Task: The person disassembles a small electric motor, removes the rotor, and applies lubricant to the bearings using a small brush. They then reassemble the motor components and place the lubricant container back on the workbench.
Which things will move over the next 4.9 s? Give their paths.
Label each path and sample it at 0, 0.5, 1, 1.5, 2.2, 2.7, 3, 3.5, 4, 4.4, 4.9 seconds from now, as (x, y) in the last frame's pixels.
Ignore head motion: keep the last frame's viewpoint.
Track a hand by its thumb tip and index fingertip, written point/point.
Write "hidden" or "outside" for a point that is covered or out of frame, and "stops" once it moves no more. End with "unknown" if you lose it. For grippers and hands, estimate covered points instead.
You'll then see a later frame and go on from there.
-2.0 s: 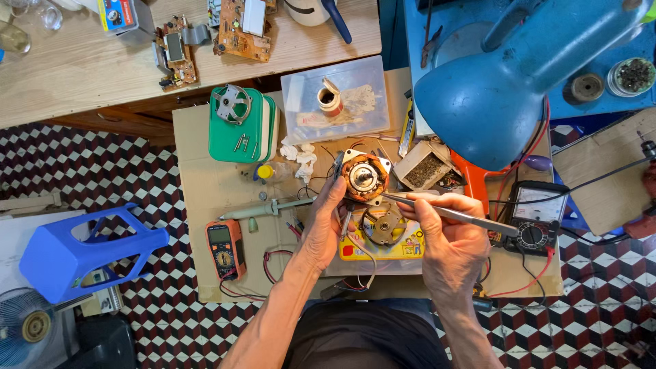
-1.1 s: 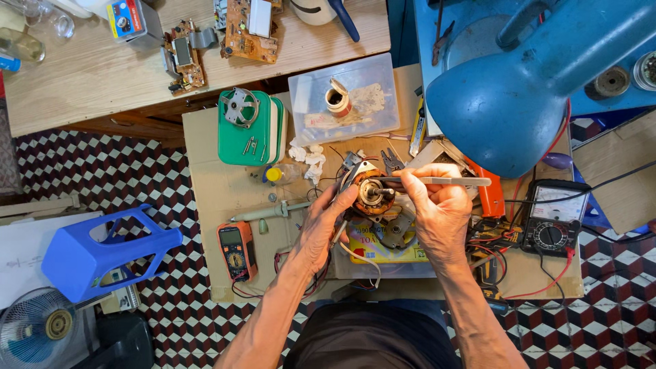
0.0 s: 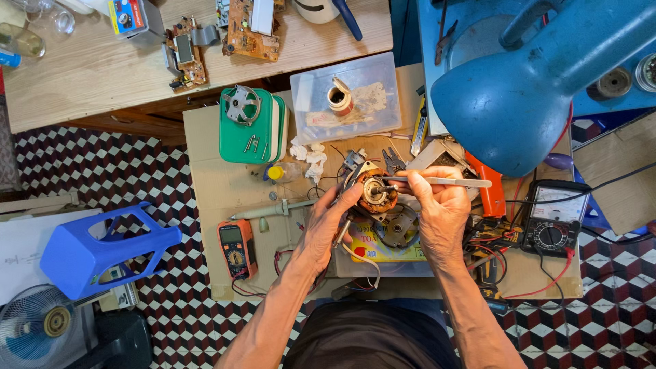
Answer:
motor stator with copper windings: (373, 192) (375, 192) (375, 193) (376, 195) (377, 195) (377, 195) (374, 194) (319, 205) (280, 236) (281, 246) (296, 261)
motor rotor with steel shaft: (376, 192) (378, 192) (378, 193) (379, 195) (380, 195) (380, 195) (377, 195) (319, 204) (281, 235) (282, 245) (301, 264)
metal tweezers: (437, 180) (439, 178) (439, 181) (441, 183) (442, 185) (442, 182) (439, 178) (498, 237) (412, 276) hidden hidden
left hand: (352, 192)/(359, 188) (355, 193)/(359, 189) (355, 192)/(357, 188) (357, 194)/(362, 190) (357, 194)/(362, 190) (359, 195)/(361, 189) (355, 195)/(363, 192) (296, 208)/(309, 206) (258, 243)/(272, 233) (260, 253)/(276, 245) (281, 274)/(293, 245)
right hand: (414, 177)/(418, 175) (419, 174)/(424, 171) (417, 176)/(424, 174) (419, 178)/(426, 176) (421, 180)/(429, 176) (420, 178)/(427, 175) (416, 175)/(423, 173) (519, 228)/(501, 225) (431, 265)/(427, 261) (399, 253)/(394, 252) (315, 285)/(330, 268)

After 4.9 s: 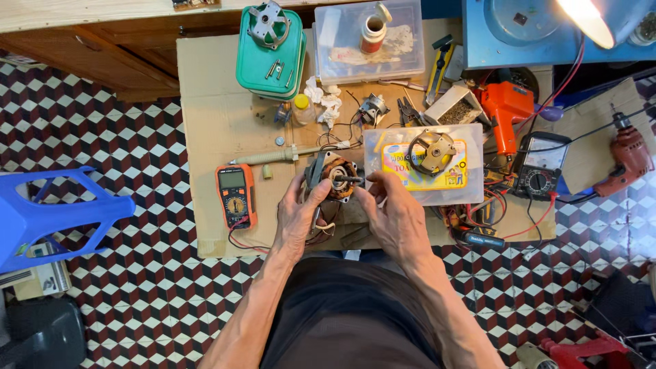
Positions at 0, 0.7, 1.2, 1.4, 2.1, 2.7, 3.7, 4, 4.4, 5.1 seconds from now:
motor stator with copper windings: (332, 179) (332, 176) (324, 170) (324, 168) (322, 169) (277, 174) (286, 177) (283, 178) (294, 181) (294, 181)
motor rotor with steel shaft: (340, 179) (331, 178) (331, 176) (336, 178) (352, 183) (396, 177) (447, 167) (466, 170) (503, 158) (558, 137)
left hand: (326, 184)/(319, 171) (331, 186)/(321, 165) (327, 179)/(313, 159) (328, 181)/(316, 160) (329, 181)/(313, 156) (283, 180)/(263, 168) (301, 188)/(270, 171) (300, 194)/(261, 174) (365, 187)/(356, 171) (472, 143)/(468, 131)
right hand: (362, 195)/(374, 181) (359, 182)/(370, 186) (372, 177)/(378, 182) (380, 180)/(384, 186) (395, 183)/(391, 196) (450, 179)/(433, 193) (486, 179)/(464, 195) (494, 174)/(474, 190) (508, 154)/(489, 172) (531, 138)/(512, 158)

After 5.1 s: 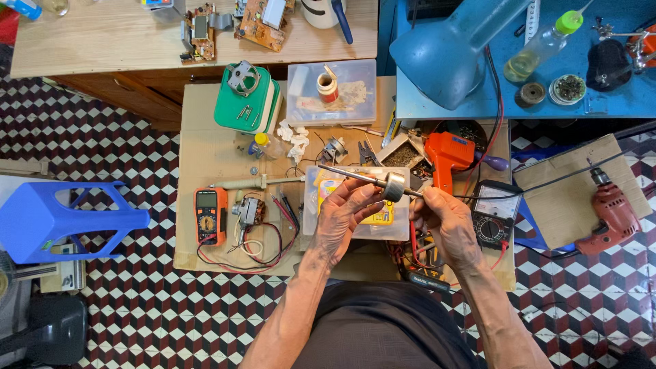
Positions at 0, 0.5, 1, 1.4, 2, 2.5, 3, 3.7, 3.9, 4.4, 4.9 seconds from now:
motor rotor with steel shaft: (394, 188) (392, 189) (388, 190) (384, 191) (334, 226) (345, 209) (341, 211) (334, 208) stops
left hand: (366, 190)/(371, 181) (368, 189)/(375, 184) (366, 193)/(373, 182) (364, 195)/(369, 183) (314, 216)/(325, 205) (324, 208)/(325, 193) (321, 214)/(320, 194) (362, 207)/(361, 193) (383, 208)/(382, 199) (379, 210)/(379, 201) (370, 201)/(375, 199)
right hand: (432, 191)/(418, 208) (430, 191)/(417, 209) (428, 191)/(414, 210) (422, 194)/(408, 212) (352, 247)/(353, 260) (356, 228)/(355, 240) (392, 214)/(396, 204) (396, 201)/(395, 198) (395, 206)/(396, 198) (394, 210)/(392, 199) (395, 206)/(392, 203)

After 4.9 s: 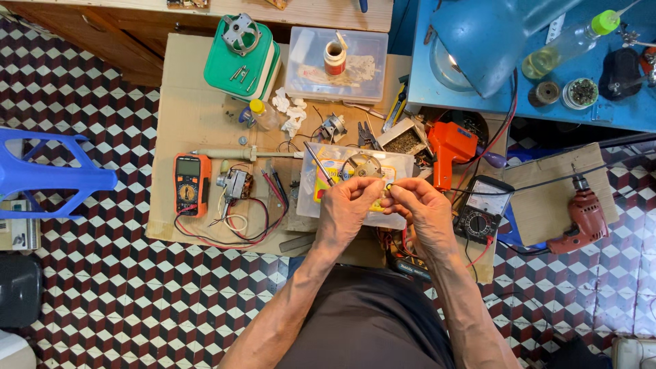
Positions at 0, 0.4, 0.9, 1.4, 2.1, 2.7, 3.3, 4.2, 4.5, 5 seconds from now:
small white flip-top jar with red label: (335, 57) (335, 57) (335, 57) (338, 32) (408, 205) (437, 210) (421, 226) (417, 224) (419, 219) (395, 212)
handful of small washers: hidden hidden hidden hidden hidden hidden (387, 195) (379, 194) (377, 192) (339, 184)
thin pale stick: hidden hidden hidden hidden hidden hidden hidden (391, 209) (388, 205) (341, 192)
left hand: (375, 183)/(378, 181) (297, 167)/(306, 167) (272, 138)/(284, 137) (350, 34)/(345, 17) (389, 177)/(409, 159) (392, 157)/(427, 171) (367, 159)/(395, 161) (366, 160)/(390, 159) (364, 160)/(385, 157) (323, 157)/(341, 148)
right hand: (398, 190)/(394, 186) (396, 184)/(394, 182) (415, 164)/(401, 164) (420, 186)/(441, 169) (438, 189)/(413, 186) (416, 209)/(454, 187) (401, 247)/(422, 204) (395, 242)/(416, 208) (400, 238)/(423, 204) (383, 225)/(398, 193)

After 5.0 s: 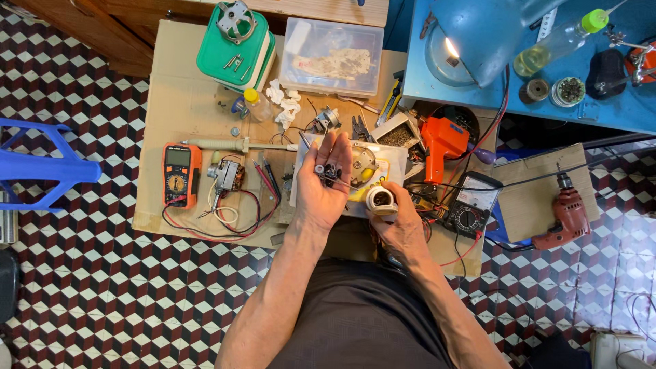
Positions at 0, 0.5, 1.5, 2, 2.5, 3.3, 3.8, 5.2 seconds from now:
handful of small washers: (328, 172) (362, 172) (340, 171) (372, 161) (380, 157) (380, 163) stops
thin pale stick: (330, 180) (369, 184) (393, 196) hidden hidden hidden hidden hidden
small dark washer: hidden hidden hidden (386, 162) (398, 154) stops
left hand: (313, 146)/(331, 137) (344, 143)/(367, 136) (323, 143)/(347, 134) (360, 130)/(390, 118) (370, 126)/(400, 114) (371, 129)/(400, 119) (371, 130)/(401, 119) (359, 125)/(404, 121)
right hand: (370, 214)/(385, 183) (382, 198)/(388, 179) (400, 198)/(398, 193) (389, 173)/(390, 158) (404, 155)/(404, 156) (406, 153)/(408, 147) (413, 150)/(409, 151) (392, 179)/(393, 166)

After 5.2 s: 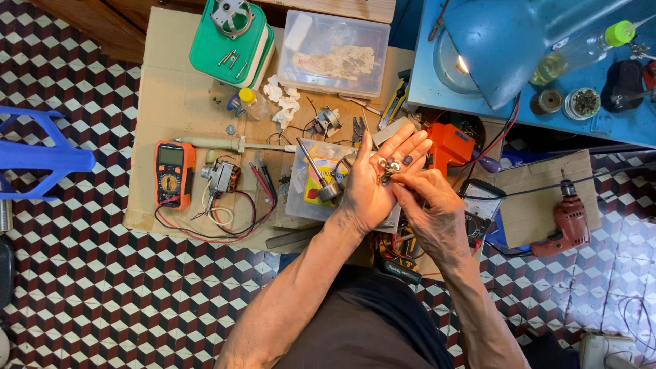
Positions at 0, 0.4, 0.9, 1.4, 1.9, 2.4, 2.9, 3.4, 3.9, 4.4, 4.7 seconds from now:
small dark washer: hidden hidden (388, 185) (388, 184) (391, 186) (393, 185) (408, 178) stops
right hand: (396, 190)/(396, 176) (389, 187)/(395, 172) (390, 193)/(395, 184) (397, 193)/(400, 180) (394, 191)/(400, 183) (397, 190)/(401, 182) (418, 184)/(411, 176) (425, 177)/(414, 175) (424, 175)/(419, 171) stops

